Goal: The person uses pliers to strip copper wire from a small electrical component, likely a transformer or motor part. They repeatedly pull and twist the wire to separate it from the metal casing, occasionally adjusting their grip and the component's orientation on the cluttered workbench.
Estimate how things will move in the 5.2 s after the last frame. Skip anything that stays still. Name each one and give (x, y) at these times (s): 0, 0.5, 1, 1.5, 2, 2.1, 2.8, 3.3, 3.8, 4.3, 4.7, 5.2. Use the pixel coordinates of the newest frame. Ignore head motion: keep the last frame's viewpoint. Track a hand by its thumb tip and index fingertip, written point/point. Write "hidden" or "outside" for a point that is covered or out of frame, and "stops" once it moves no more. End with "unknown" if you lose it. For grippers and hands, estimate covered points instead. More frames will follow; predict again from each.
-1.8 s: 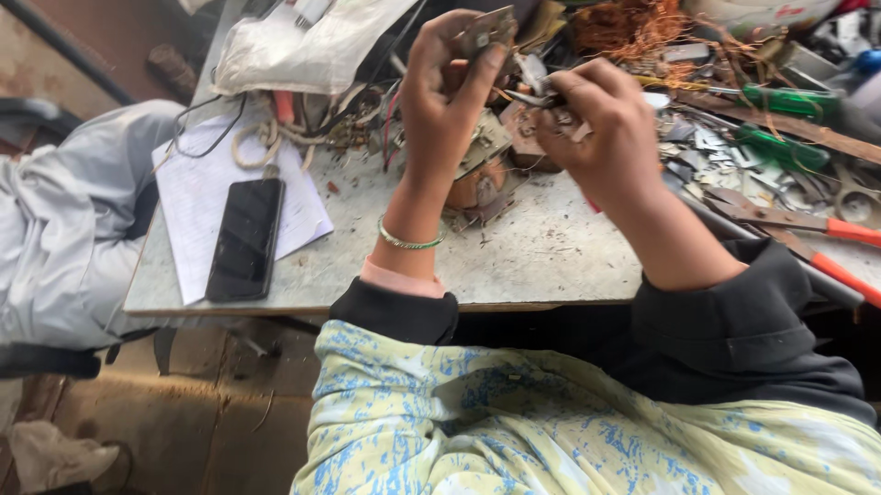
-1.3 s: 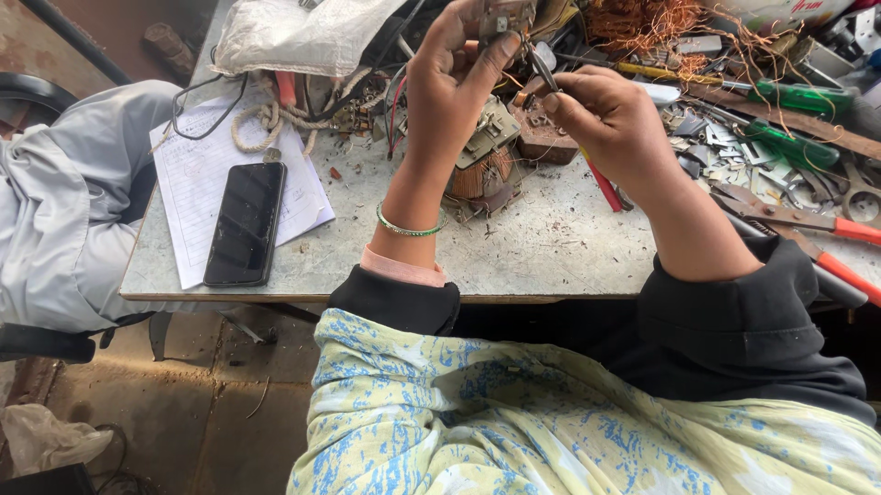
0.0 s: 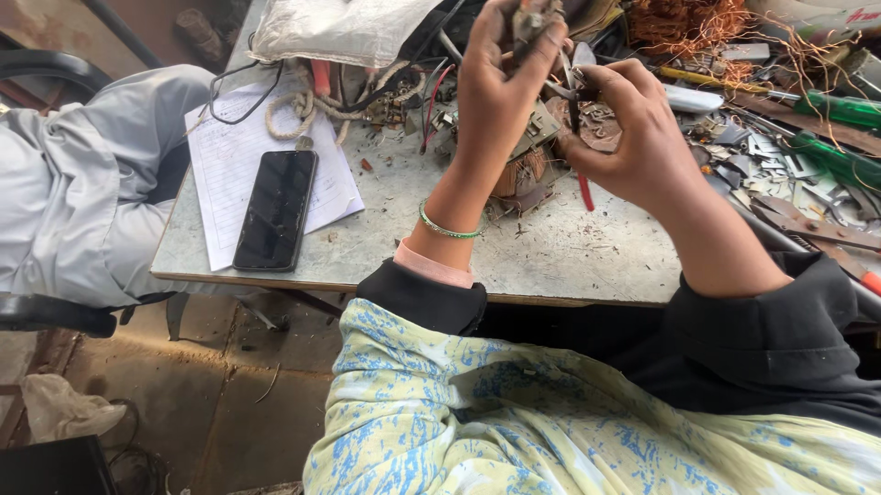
pliers with red and yellow handles: (575, 110) (645, 78) (598, 95) (588, 100) (605, 134) (571, 139) (604, 94) (565, 91) (677, 29) (691, 24) (605, 73) (569, 114)
small circuit board component: (534, 23) (531, 26) (586, 59) (537, 33) (578, 59) (543, 33) (599, 66) (542, 27) (468, 20) (507, 15) (487, 10) (485, 12)
left hand: (555, 34)/(543, 7) (550, 42)/(548, 11) (588, 81)/(596, 49) (518, 24)/(533, 12) (569, 75)/(585, 48) (536, 48)/(553, 26) (606, 92)/(611, 55) (535, 33)/(548, 21) (473, 9)/outside (518, 16)/(520, 16) (498, 12)/(500, 4) (499, 11)/outside
right hand: (570, 141)/(584, 70) (637, 75)/(636, 34) (593, 101)/(587, 68) (590, 93)/(577, 66) (587, 118)/(563, 93) (563, 147)/(544, 116) (592, 89)/(597, 62) (593, 122)/(581, 133) (712, 49)/(666, 58) (764, 31)/(689, 38) (613, 93)/(588, 98) (569, 142)/(571, 98)

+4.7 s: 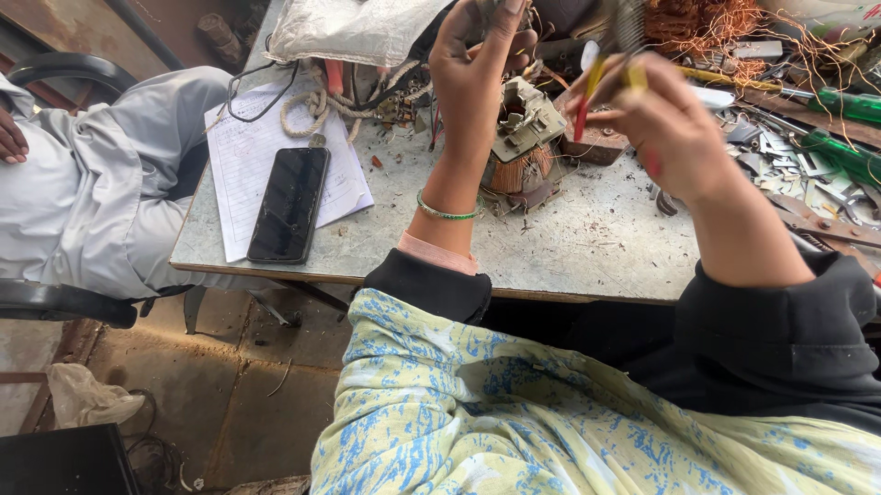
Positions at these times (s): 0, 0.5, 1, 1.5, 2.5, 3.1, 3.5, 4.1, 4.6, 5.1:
pliers with red and yellow handles: (615, 69) (580, 111) (588, 110) (600, 98) (598, 92) (599, 88) (598, 90) (593, 105) (710, 34) (615, 95)
small circuit board component: (498, 11) (495, 12) (515, 11) (524, 11) (526, 16) (525, 10) (523, 10) (525, 17) (518, 24) (524, 32)
left hand: (508, 13)/(511, 5) (509, 12)/outside (537, 24)/outside (541, 22)/(539, 7) (523, 18)/(527, 2) (531, 23)/(534, 4) (532, 22)/(535, 2) (524, 21)/(531, 11) (505, 8)/(519, 9) (510, 18)/(534, 9)
right hand: (624, 88)/(599, 95) (581, 139)/(583, 95) (580, 136)/(563, 111) (590, 115)/(601, 74) (596, 108)/(613, 59) (594, 108)/(607, 71) (595, 106)/(599, 75) (581, 118)/(567, 126) (716, 17)/(677, 15) (602, 117)/(588, 96)

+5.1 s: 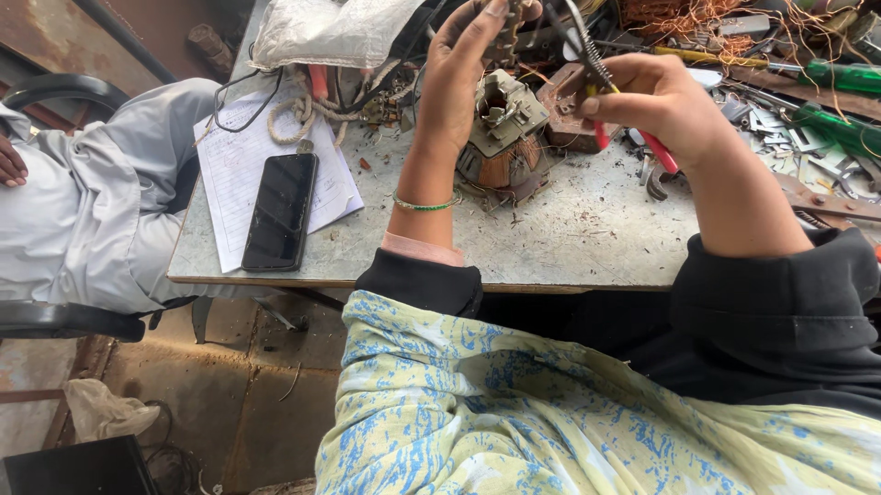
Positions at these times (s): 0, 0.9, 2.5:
pliers with red and yellow handles: (603, 85) (634, 57) (627, 180)
small circuit board component: (507, 28) (529, 33) (328, 93)
left hand: (492, 14)/(516, 4) (526, 33)/(534, 27) (383, 14)/outside
right hand: (590, 108)/(576, 88) (612, 64)/(602, 56) (612, 189)/(623, 132)

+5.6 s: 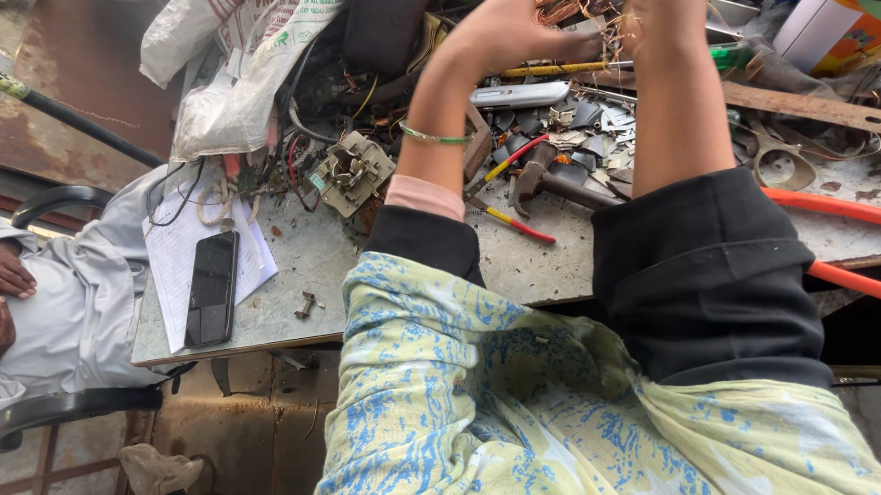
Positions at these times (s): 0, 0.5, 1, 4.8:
loose tangle of thin copper wire: (599, 21) (564, 22) (523, 23) (467, 33)

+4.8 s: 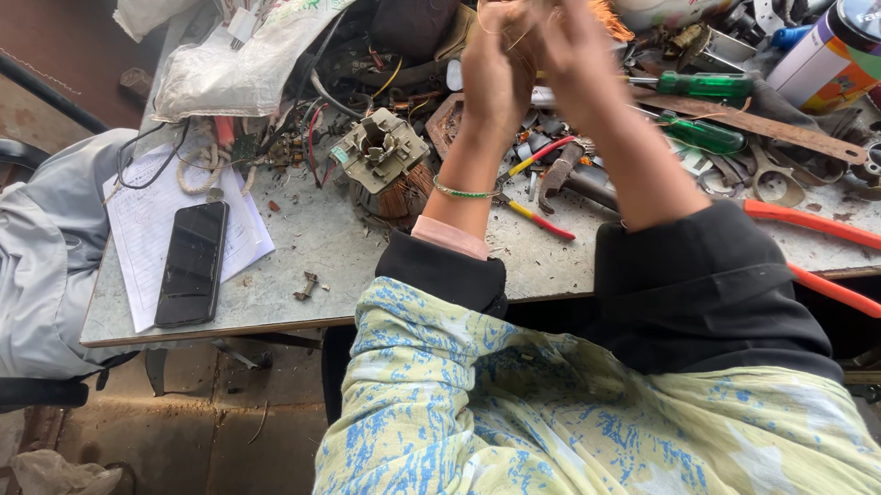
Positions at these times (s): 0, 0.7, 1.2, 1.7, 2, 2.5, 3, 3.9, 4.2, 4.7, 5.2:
loose tangle of thin copper wire: (526, 25) (549, 30) (580, 26) (609, 22) (633, 51) (732, 125) (746, 117) (666, 23) (500, 40) (622, 63) (536, 33)
left hand: (509, 13)/(522, 15) (524, 15)/outside outside (589, 30)/(594, 20) (640, 49)/(645, 45) (697, 142)/(693, 121) (706, 134)/(707, 118) (659, 43)/(682, 9) (518, 20)/outside (556, 33)/(575, 30) (502, 23)/(521, 1)
right hand: (548, 13)/outside (533, 14)/outside (585, 14)/(587, 13) (642, 31)/(662, 16) (772, 119)/(771, 106) (872, 166)/outside outside (720, 13)/outside (491, 34)/(489, 27) unknown

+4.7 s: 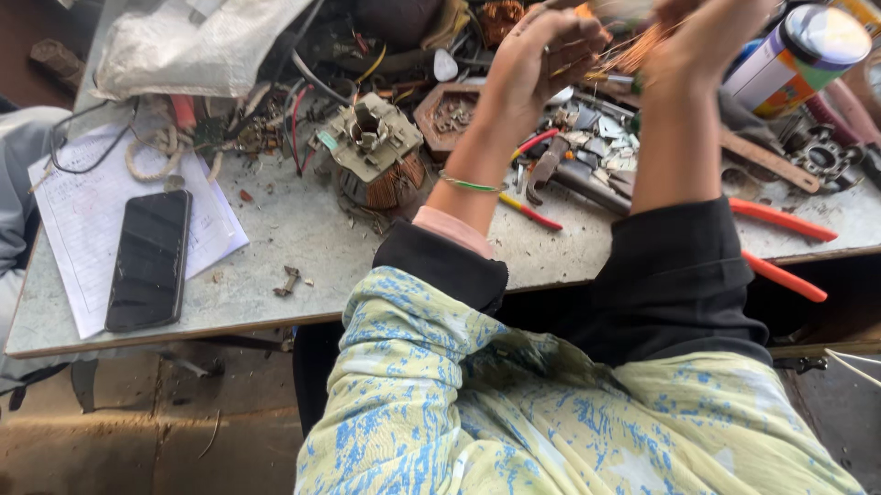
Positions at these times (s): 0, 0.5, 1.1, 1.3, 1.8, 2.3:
loose tangle of thin copper wire: (626, 52) (545, 14) (598, 1) (541, 14) (517, 13) outside
left hand: (567, 15)/(582, 16) (514, 0)/outside (590, 17)/outside outside outside outside

